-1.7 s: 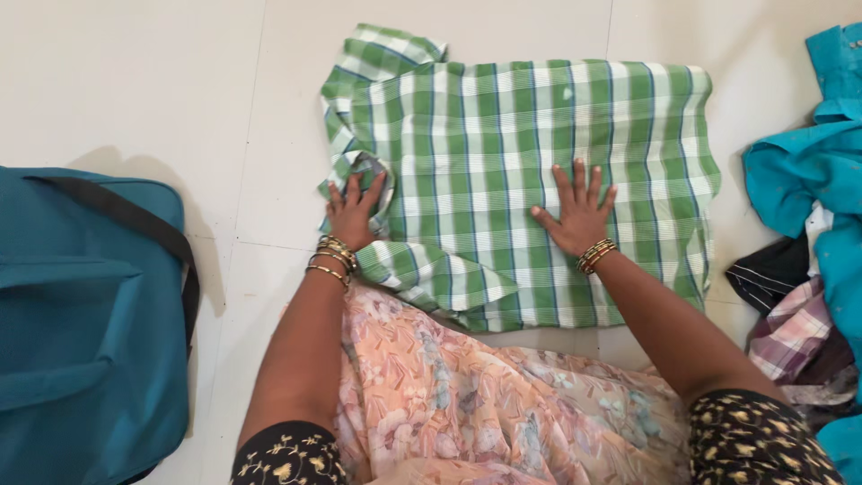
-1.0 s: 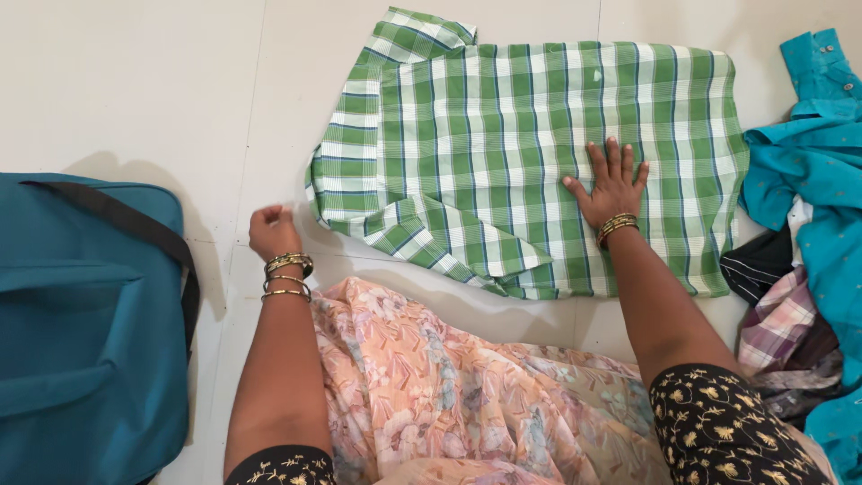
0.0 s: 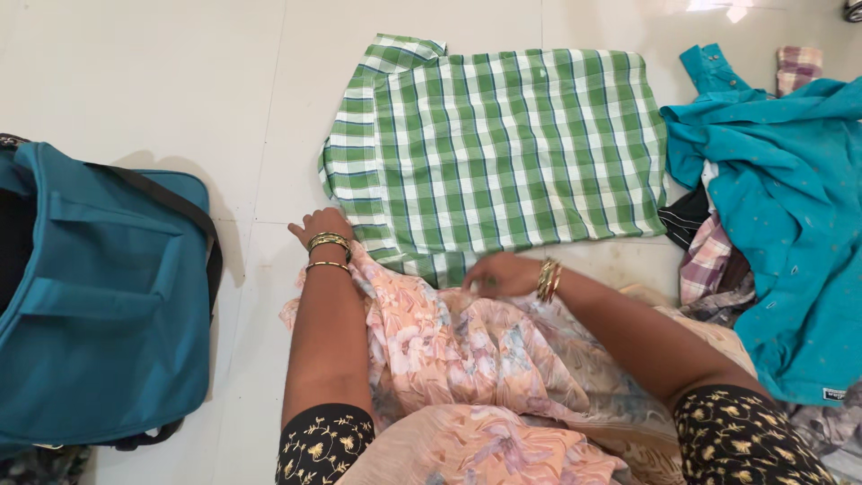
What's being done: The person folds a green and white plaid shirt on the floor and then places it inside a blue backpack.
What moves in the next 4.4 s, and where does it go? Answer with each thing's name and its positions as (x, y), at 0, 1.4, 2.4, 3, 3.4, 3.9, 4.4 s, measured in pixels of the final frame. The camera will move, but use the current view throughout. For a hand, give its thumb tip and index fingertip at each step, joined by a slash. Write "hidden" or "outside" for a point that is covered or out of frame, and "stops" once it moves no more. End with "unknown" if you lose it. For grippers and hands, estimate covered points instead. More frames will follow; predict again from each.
turquoise shirt: (788, 209) (788, 209) (761, 165) (729, 113) stops
left hand: (343, 224)/(336, 224) (431, 194)/(414, 164) (433, 206)/(413, 170) (429, 207)/(408, 173) stops
right hand: (476, 295)/(469, 287) (541, 182)/(562, 157) (659, 168)/(672, 150) (632, 156)/(658, 137) (552, 168)/(569, 137) (427, 202)/(429, 168) (592, 151)/(615, 131)

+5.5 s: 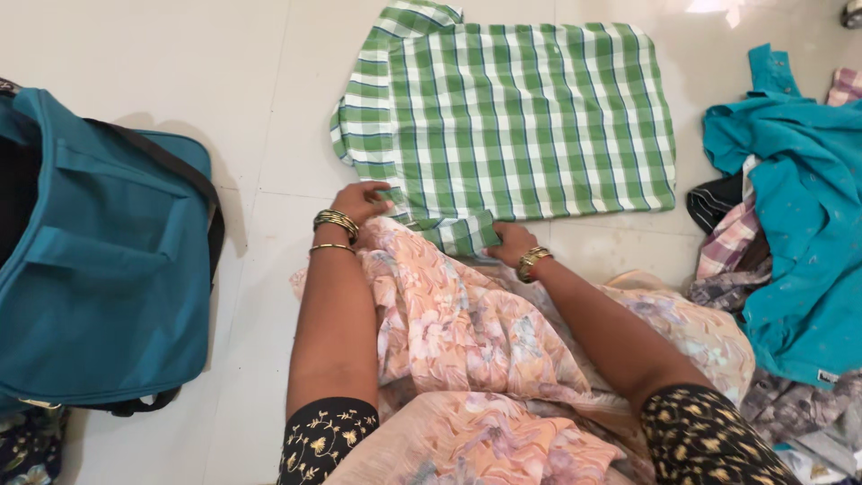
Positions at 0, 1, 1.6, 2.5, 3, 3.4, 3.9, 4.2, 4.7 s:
green and white plaid shirt: (509, 124) (504, 123) (502, 120) (520, 151) (514, 157) (511, 145) (497, 144) (497, 159) (499, 147)
left hand: (390, 207)/(388, 189) (391, 211)/(380, 209) (412, 219)/(425, 179) (427, 179)/(412, 146) (414, 177)/(401, 145) (414, 176)/(398, 144) (415, 174)/(400, 142) (414, 179)/(398, 148) (414, 180)/(398, 149)
right hand: (483, 252)/(491, 234) (463, 152)/(471, 145) (475, 179)/(479, 150) (485, 151)/(490, 123) (606, 88)/(619, 79) (479, 53)/(492, 49) (477, 49)/(483, 39) (453, 53)/(466, 45) (476, 30)/(470, 26)

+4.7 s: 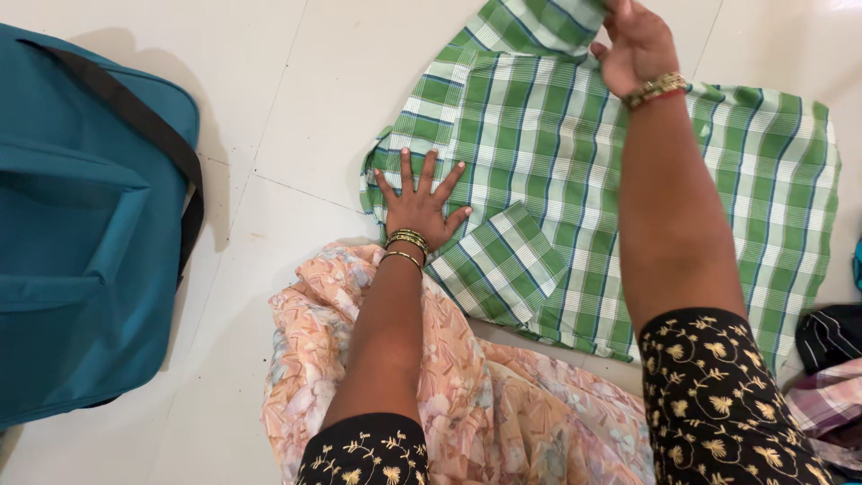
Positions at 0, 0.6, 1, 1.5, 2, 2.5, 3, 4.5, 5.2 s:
green and white plaid shirt: (593, 202) (596, 212) (601, 205) (611, 205) (613, 206) (600, 198) (601, 198) (605, 191) (602, 189)
left hand: (468, 211)/(460, 165) (473, 211)/(463, 164) (469, 207)/(458, 160) (468, 205)/(460, 159) (469, 200)/(460, 154) (468, 200)/(458, 153) (468, 196)/(458, 148) (539, 268)/(546, 216) (540, 263)/(547, 210)
right hand: (621, 20)/(614, 10) (567, 99)/(566, 88) (558, 164)/(570, 122) (738, 138)/(774, 110) (663, 167)/(696, 133) (569, 176)/(595, 135) (681, 246)/(712, 210) (590, 264)/(640, 223) (720, 303)/(781, 281)

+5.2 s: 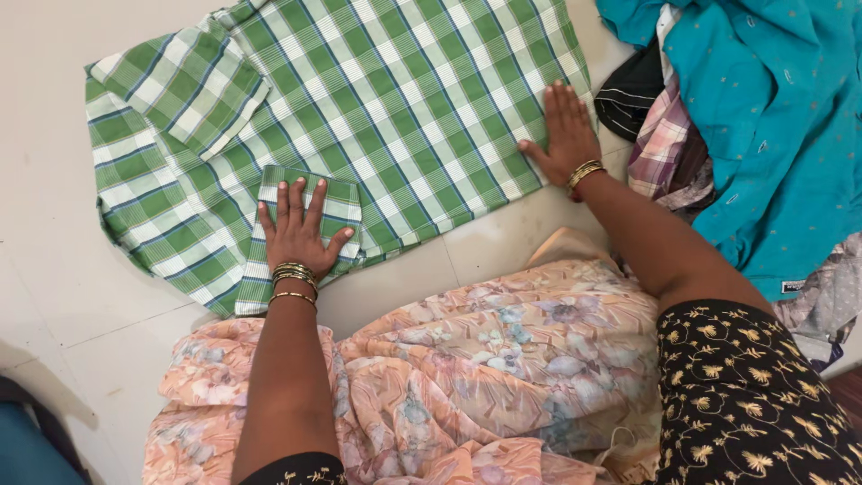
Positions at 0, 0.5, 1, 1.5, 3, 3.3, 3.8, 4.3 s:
left hand: (353, 229)/(322, 181) (356, 234)/(307, 185) (362, 239)/(305, 190) (360, 236)/(304, 188) (300, 226)/(212, 172) (299, 229)/(202, 160) (281, 211)/(190, 148) (257, 212)/(209, 147)
right hand: (521, 144)/(551, 89) (528, 145)/(558, 88) (494, 132)/(523, 82) (405, 161)/(417, 107) (441, 133)/(473, 86) stops

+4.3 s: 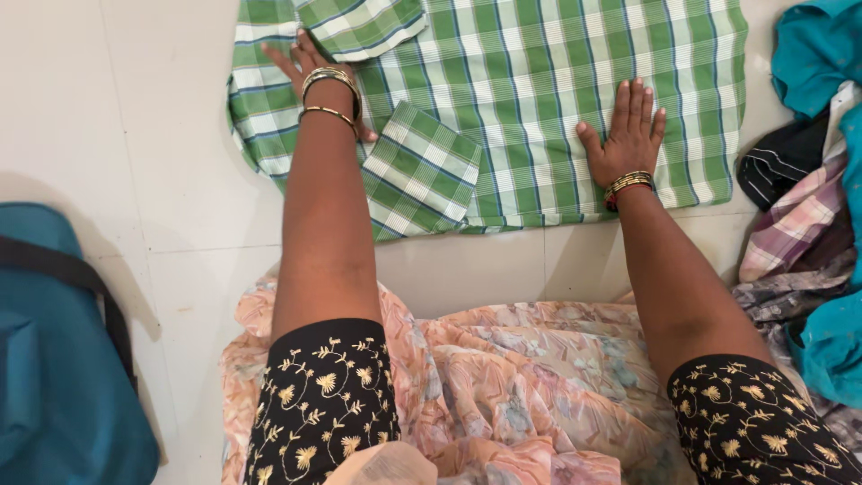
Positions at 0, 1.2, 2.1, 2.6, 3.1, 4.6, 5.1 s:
green and white plaid shirt: (492, 92) (511, 94) (510, 91) stops
left hand: (362, 144)/(334, 65) (456, 180)/(442, 133) (458, 189)/(436, 130) stops
right hand: (581, 124)/(629, 82) (580, 126)/(620, 79) (675, 87)/(732, 49) (611, 81)/(664, 47) (456, 173)/(464, 115) (441, 181)/(455, 120) (626, 94)/(671, 56)

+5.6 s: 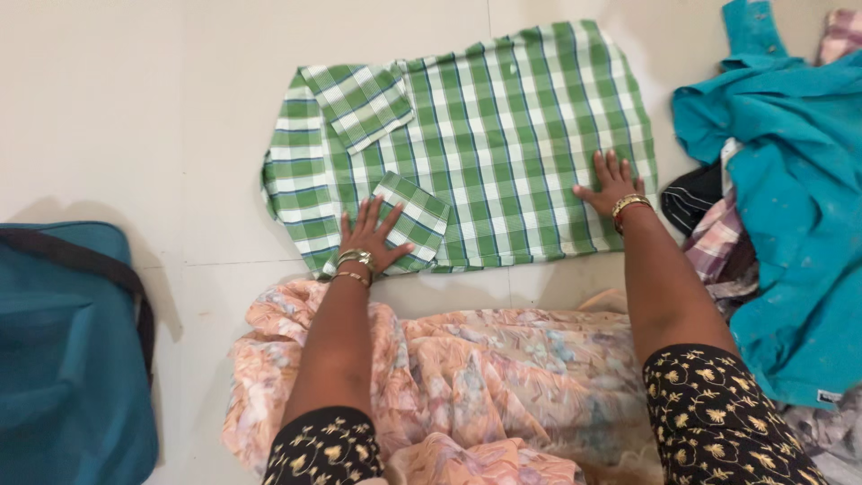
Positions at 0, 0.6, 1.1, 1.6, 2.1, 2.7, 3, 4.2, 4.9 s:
green and white plaid shirt: (465, 159) (451, 164) (462, 154) (469, 145) (467, 148) (473, 144) (477, 140) (479, 143) (483, 128)
left hand: (412, 248)/(398, 204) (418, 239)/(413, 227) (468, 250)/(464, 248) (440, 264)/(434, 235) (423, 278)/(429, 242) (410, 264)/(413, 250) (402, 245)/(398, 240) (390, 252)/(388, 241) (379, 219)/(374, 205)
right hand: (575, 190)/(599, 153) (467, 243)/(490, 179) (442, 274)/(455, 209) (465, 272)/(450, 228) (611, 243)/(609, 212) (680, 232)/(680, 215) (671, 244)/(664, 223) (662, 241)/(664, 225) (678, 124)/(688, 114)

